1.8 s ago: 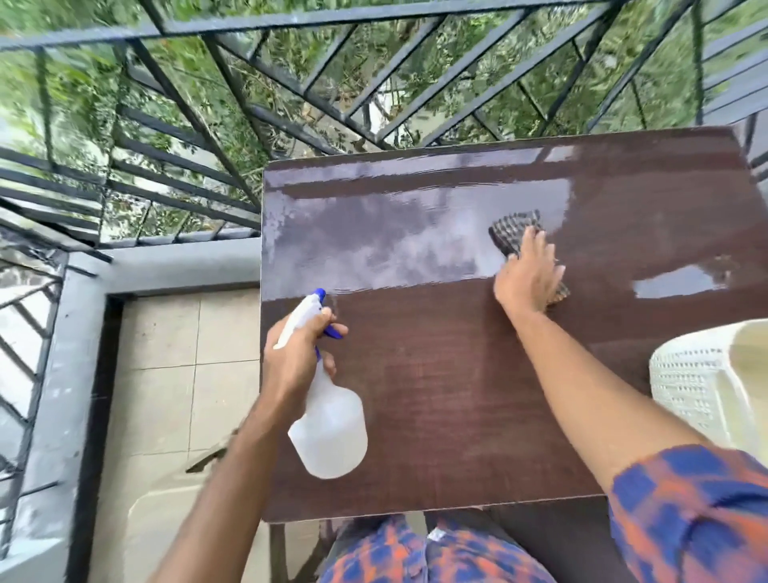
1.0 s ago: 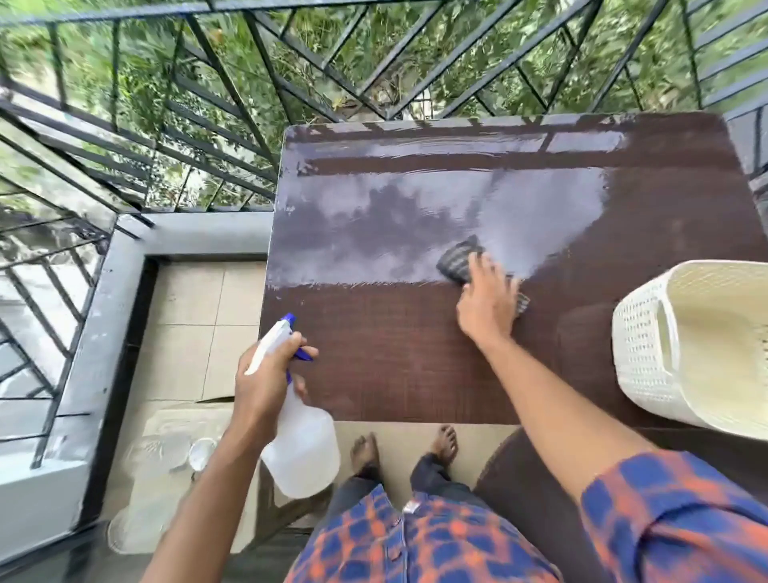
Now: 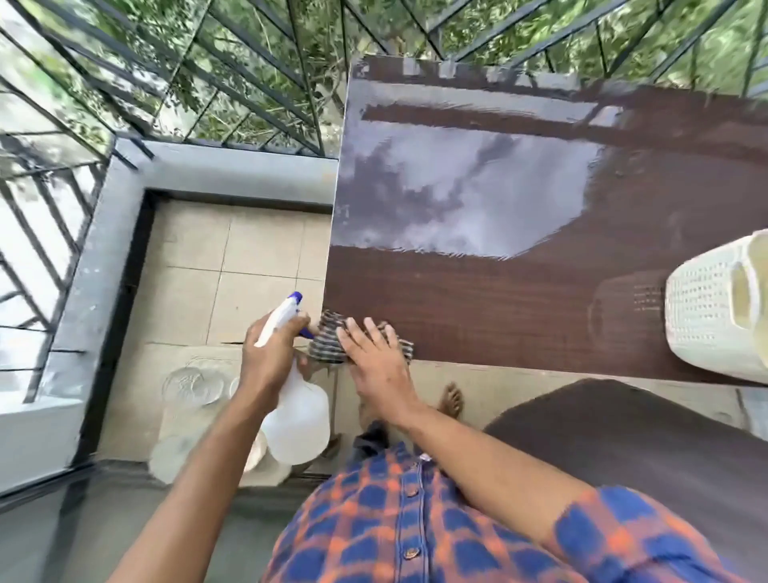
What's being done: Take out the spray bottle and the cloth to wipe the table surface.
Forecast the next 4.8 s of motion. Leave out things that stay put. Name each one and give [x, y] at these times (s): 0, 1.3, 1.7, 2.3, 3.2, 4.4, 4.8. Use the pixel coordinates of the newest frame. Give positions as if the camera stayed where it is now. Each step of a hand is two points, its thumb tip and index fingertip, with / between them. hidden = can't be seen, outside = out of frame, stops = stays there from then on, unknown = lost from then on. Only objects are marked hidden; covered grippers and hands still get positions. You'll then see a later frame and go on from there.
white spray bottle with blue nozzle: [293, 394] [399, 353] [442, 359] [495, 408] [545, 367] outside outside
dark checkered cloth: [356, 341] [574, 352] [570, 303] [554, 355] [634, 399] outside outside
left hand: [304, 315]/[309, 309] [429, 282]/[431, 289] [456, 284]/[458, 292] [493, 327]/[490, 328] [581, 296]/[575, 304] outside outside
right hand: [354, 367]/[343, 333] [571, 380]/[581, 348] [558, 313]/[568, 285] [555, 368]/[532, 348] [624, 396]/[608, 367] outside outside

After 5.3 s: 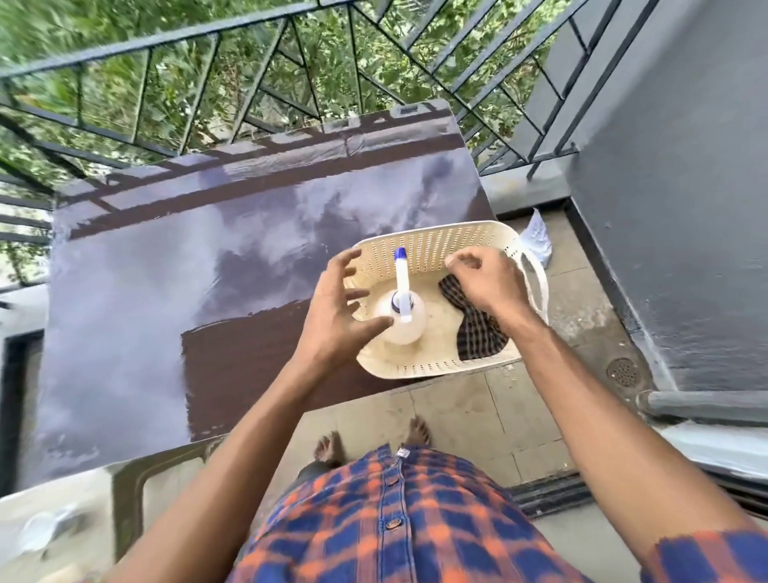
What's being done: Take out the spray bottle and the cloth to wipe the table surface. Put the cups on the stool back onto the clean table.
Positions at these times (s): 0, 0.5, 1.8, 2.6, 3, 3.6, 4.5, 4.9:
clear drinking glass: outside outside outside outside outside [4, 271] [90, 207] [81, 213]
clear drinking glass: outside outside outside outside outside [95, 214] [153, 185] [156, 186]
left hand: [395, 315]/[364, 253] [91, 395]/[92, 392] outside outside outside [15, 275]/outside [97, 217]/[72, 188] [76, 250]/[41, 223]
right hand: [448, 257]/[452, 260] [185, 303]/[192, 301] outside outside outside [62, 231]/[81, 174] [134, 198]/[149, 150] [153, 211]/[188, 177]

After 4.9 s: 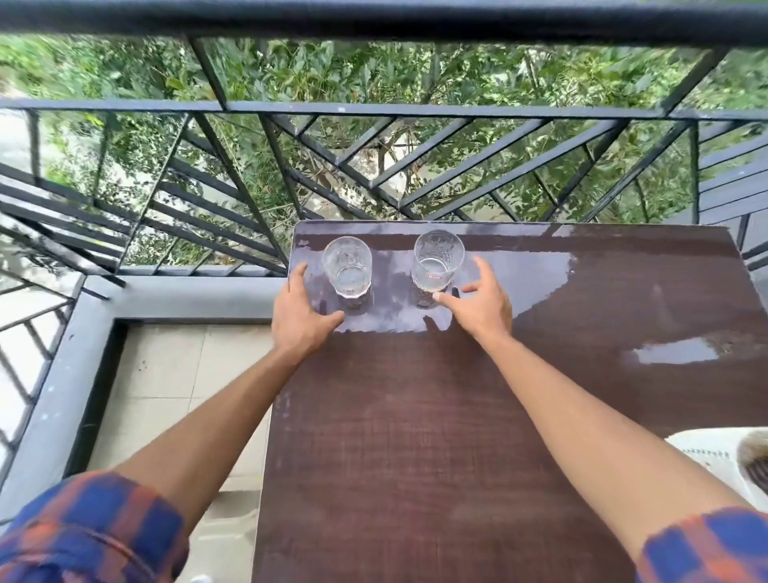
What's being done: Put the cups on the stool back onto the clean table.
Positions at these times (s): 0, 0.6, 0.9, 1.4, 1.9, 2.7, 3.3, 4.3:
small cream cup: outside outside outside outside outside [434, 388] [531, 272] [534, 261]
small white cup with handle: outside outside outside outside outside [535, 371] [595, 283] [605, 259]
left hand: [343, 314]/[304, 271] outside outside outside outside [466, 405]/[418, 366] [550, 285]/[505, 251] [541, 270]/[518, 245]
right hand: [435, 293]/[472, 260] [273, 465]/[271, 464] outside outside outside [522, 366]/[527, 335] [577, 289]/[587, 257] [598, 263]/[613, 230]

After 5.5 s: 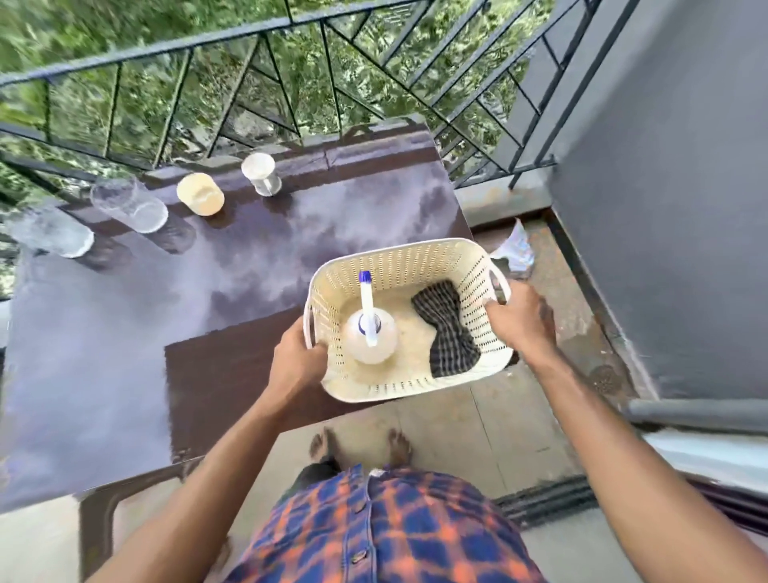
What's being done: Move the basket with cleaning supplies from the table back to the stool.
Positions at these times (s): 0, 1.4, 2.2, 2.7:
cream plastic basket: [406, 320] outside outside outside
left hand: [320, 351]/[333, 328] outside outside outside
right hand: [488, 303]/[493, 295] outside outside outside

